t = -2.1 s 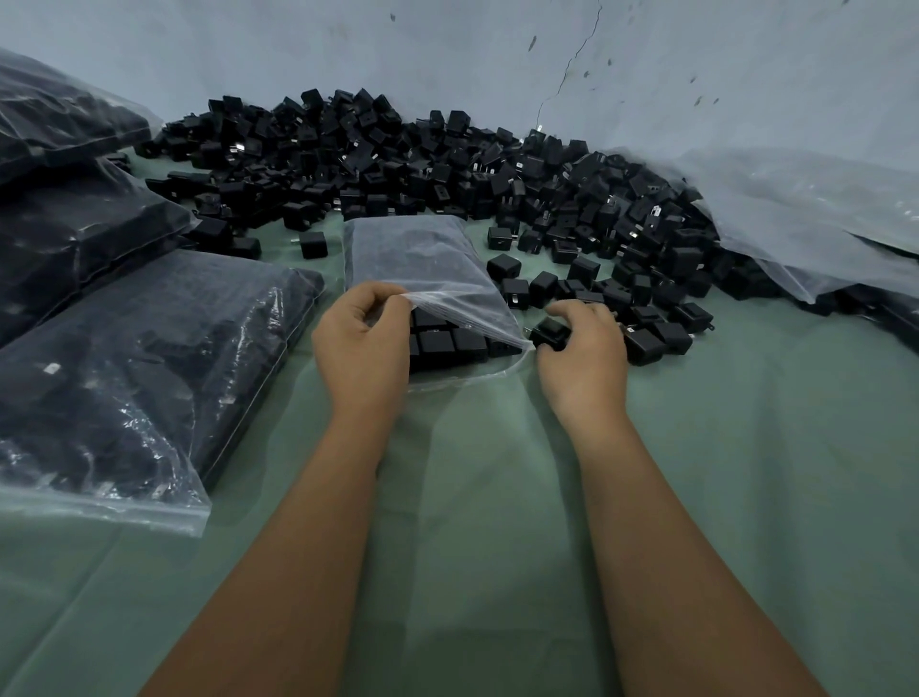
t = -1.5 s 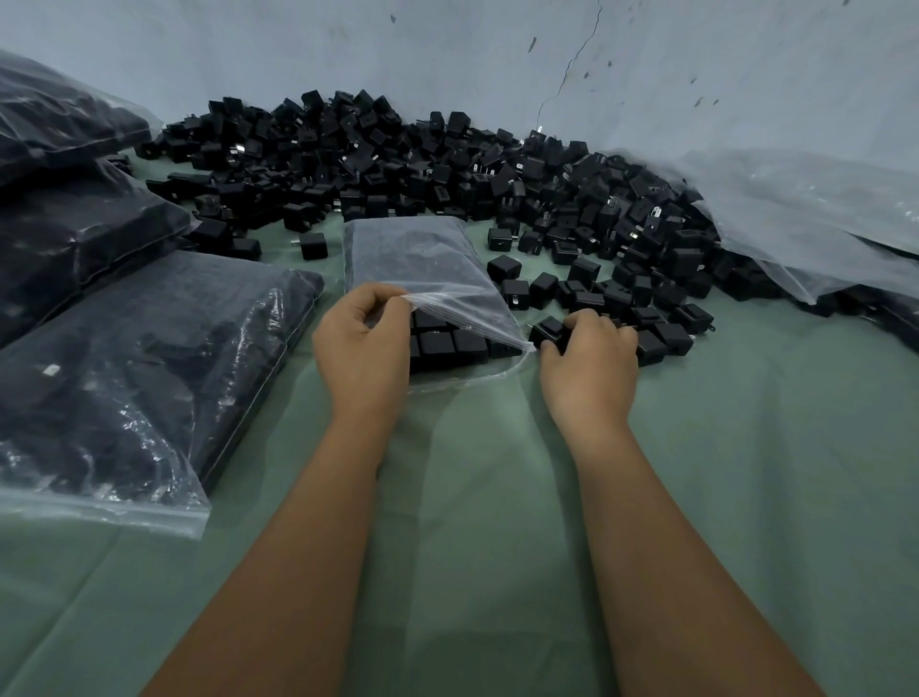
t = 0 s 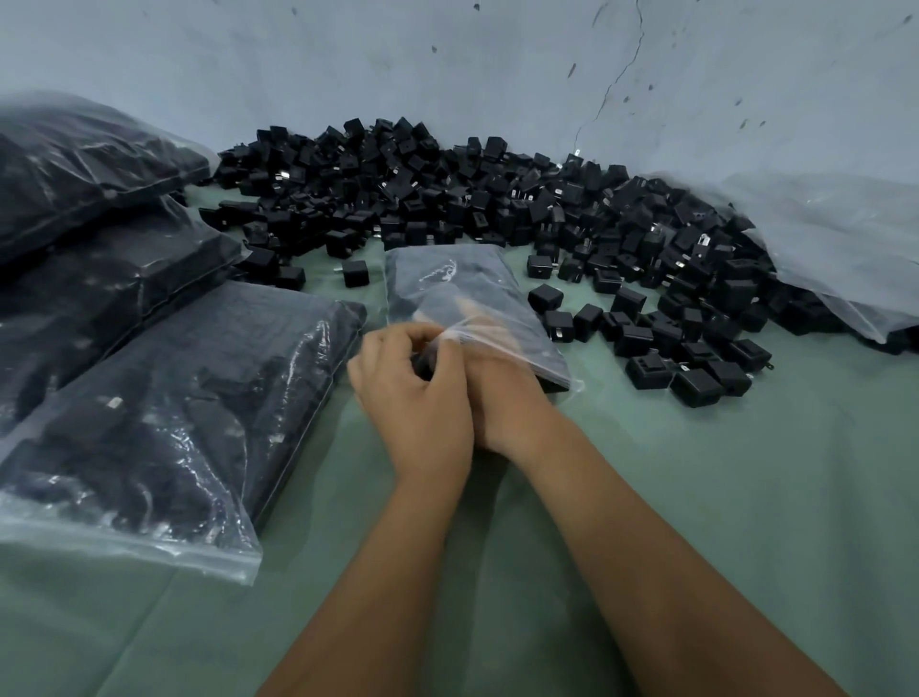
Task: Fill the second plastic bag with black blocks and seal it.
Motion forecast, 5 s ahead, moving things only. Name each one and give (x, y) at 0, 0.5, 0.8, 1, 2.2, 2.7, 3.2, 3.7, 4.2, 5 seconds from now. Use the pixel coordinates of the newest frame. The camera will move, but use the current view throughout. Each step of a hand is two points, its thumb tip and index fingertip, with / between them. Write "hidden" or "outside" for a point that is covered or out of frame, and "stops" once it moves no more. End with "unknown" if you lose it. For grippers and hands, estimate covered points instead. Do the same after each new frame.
clear zip bag of black blocks: (467, 313) (457, 310) (458, 312) (460, 313) (474, 333) (474, 333) (474, 335) (471, 332) (471, 322) (470, 323)
black charger block: hidden hidden hidden hidden (629, 358) (625, 350) (599, 378) (557, 365) (474, 350) (479, 363)
left hand: (443, 342)/(450, 336) (441, 344)/(447, 338) (440, 345)/(447, 343) (441, 343)/(447, 343) (439, 344)/(442, 359) (439, 346)/(444, 357) (441, 347)/(443, 359) (443, 342)/(449, 343) (447, 327)/(449, 327) (452, 334)/(463, 331)

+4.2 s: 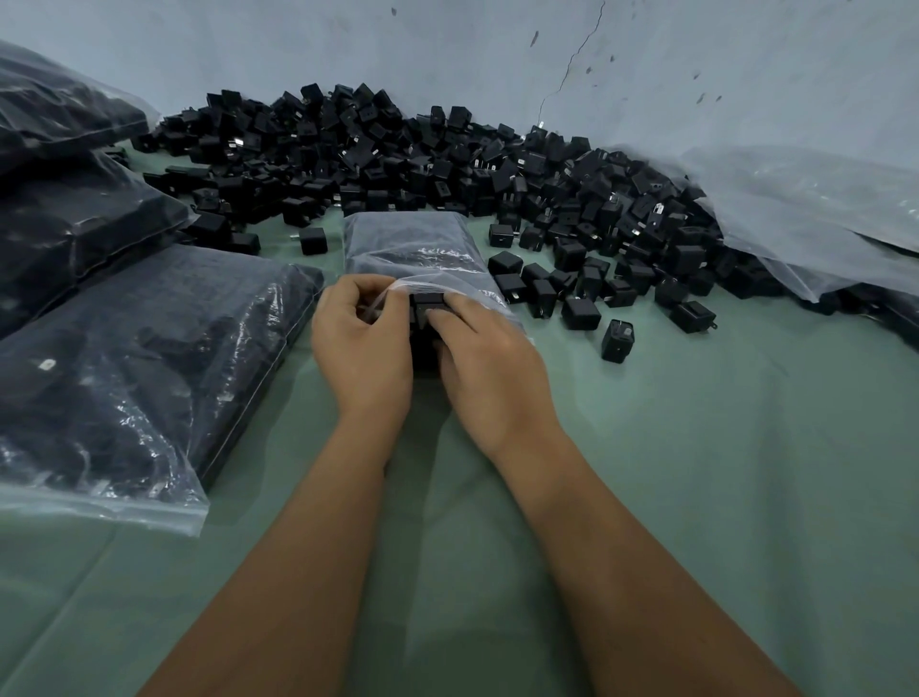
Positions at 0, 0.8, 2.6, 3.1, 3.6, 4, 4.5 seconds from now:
black charger block: (617, 341) (617, 341) (617, 341) (617, 341) (593, 331) (574, 324) (564, 305)
left hand: (400, 284)/(401, 283) (403, 289)/(413, 284) (403, 307)/(407, 323) (400, 305)/(408, 325) (401, 316)/(394, 340) (411, 325)/(412, 335) (433, 331)/(438, 274)
right hand: (450, 343)/(433, 313) (413, 369)/(402, 302) unknown

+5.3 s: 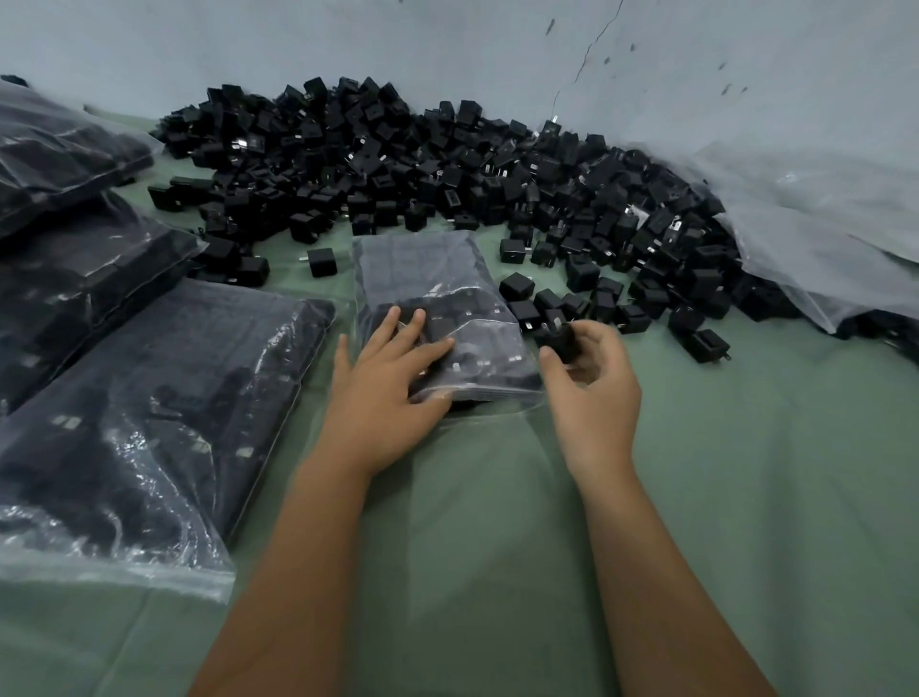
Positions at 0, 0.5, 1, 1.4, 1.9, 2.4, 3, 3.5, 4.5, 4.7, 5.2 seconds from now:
clear zip bag of black blocks: (437, 315) (428, 313) (429, 310) (428, 308) (427, 298) (423, 301) (423, 302) (421, 303) (437, 327) (437, 334) (438, 335)
black charger block: (559, 341) (467, 378) (445, 376) (446, 373) hidden hidden hidden hidden hidden hidden hidden
left hand: (451, 384)/(452, 330) (433, 354)/(442, 331) (419, 346)/(434, 345) (422, 337)/(428, 346) (429, 338)/(428, 348) (434, 340)/(429, 354) (435, 339)/(432, 353) (434, 342)/(431, 356) (375, 410)/(406, 378) (341, 439)/(393, 404) (360, 439)/(398, 415)
right hand: (543, 346)/(560, 325) (467, 396)/(474, 360) (436, 410)/(431, 364) (432, 409)/(428, 376) (443, 370)/(432, 372) (437, 377)/(433, 392) (427, 373)/(436, 368) (423, 366)/(432, 342) (542, 416)/(535, 359) (543, 417)/(527, 375) (549, 392)/(552, 370)

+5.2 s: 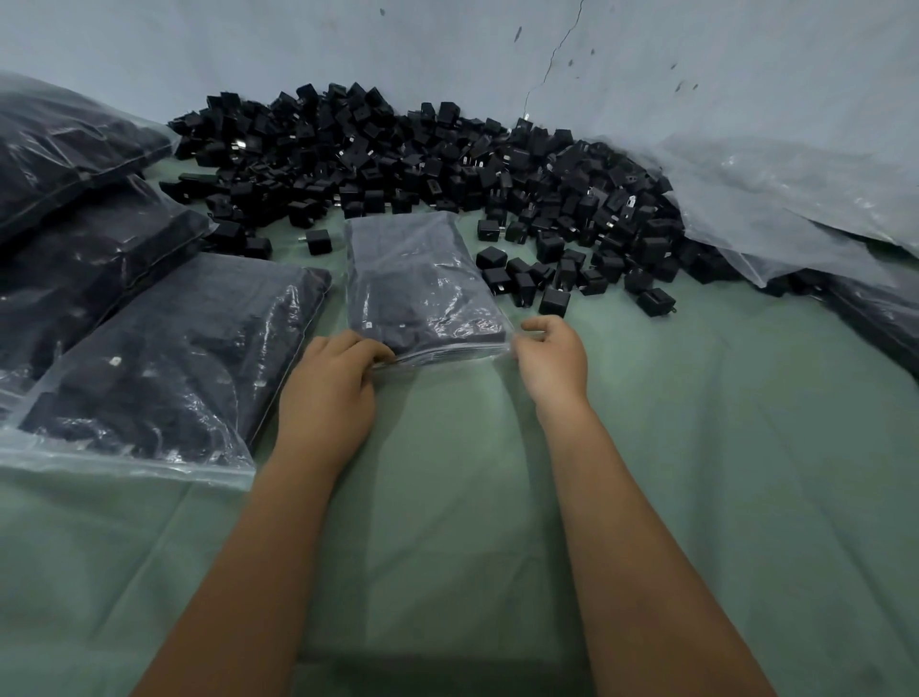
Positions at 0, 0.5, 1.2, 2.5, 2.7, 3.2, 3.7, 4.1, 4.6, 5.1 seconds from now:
left hand: (357, 375)/(388, 355) (366, 373)/(390, 360) (383, 376)/(405, 367) (369, 381)/(379, 363) (370, 378)/(373, 372) (375, 376)/(373, 368) (378, 373)/(381, 369) (383, 367)/(385, 367) stops
right hand: (517, 337)/(520, 320) (519, 326)/(539, 312) (521, 334)/(548, 318) (451, 358)/(446, 324) (400, 381)/(400, 361) (414, 368)/(413, 372) (425, 368)/(416, 370) (440, 376)/(427, 375) stops

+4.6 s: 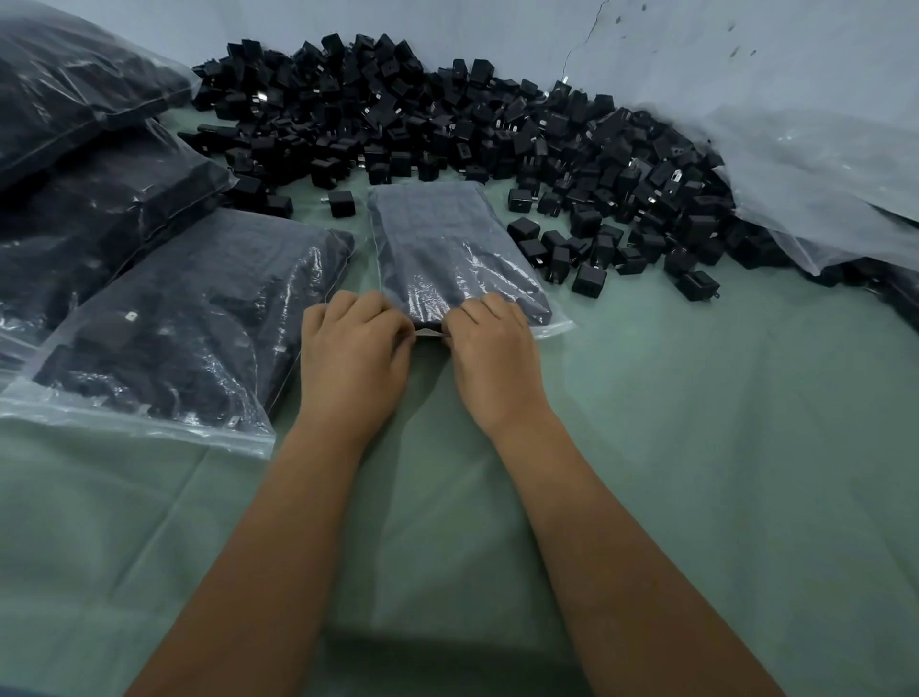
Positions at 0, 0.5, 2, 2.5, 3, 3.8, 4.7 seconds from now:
left hand: (402, 337)/(399, 336) (402, 336)/(405, 341) (406, 343)/(421, 340) (418, 343)/(418, 349) (420, 339)/(422, 342) (414, 331)/(416, 340) (408, 327)/(408, 333)
right hand: (466, 349)/(458, 345) (473, 351)/(460, 347) (478, 350)/(466, 347) (484, 353)/(469, 351) (490, 357)/(476, 354) (494, 353)/(486, 350) (501, 340)/(509, 342)

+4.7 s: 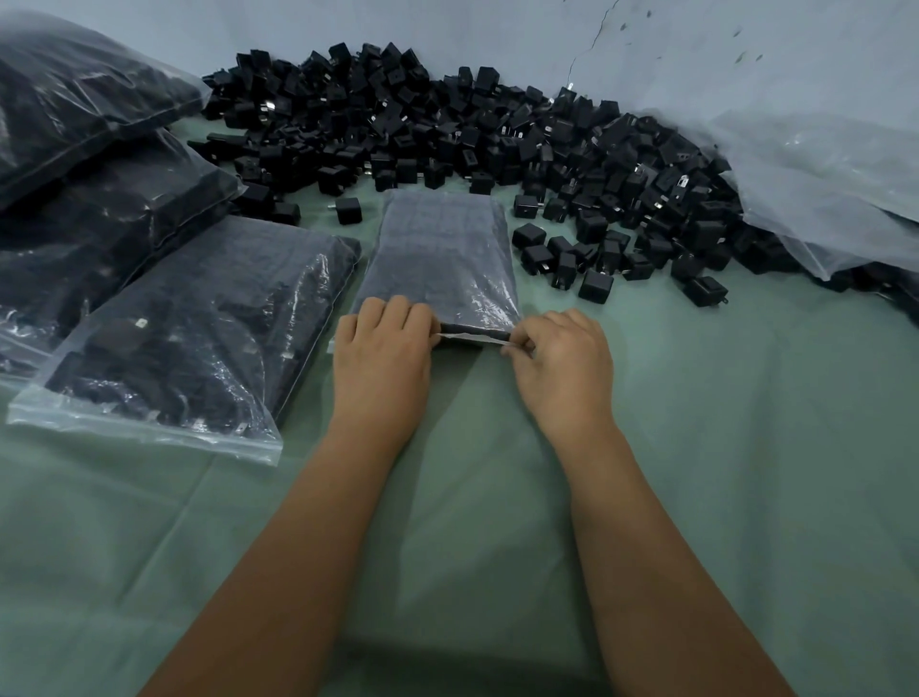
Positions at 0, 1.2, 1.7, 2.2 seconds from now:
clear zip bag of black blocks: (439, 266) (449, 250) (323, 250) (156, 250)
left hand: (415, 333)/(415, 340) (404, 338)/(391, 333) unknown
right hand: (508, 346)/(516, 349) (541, 299)/(540, 299) unknown

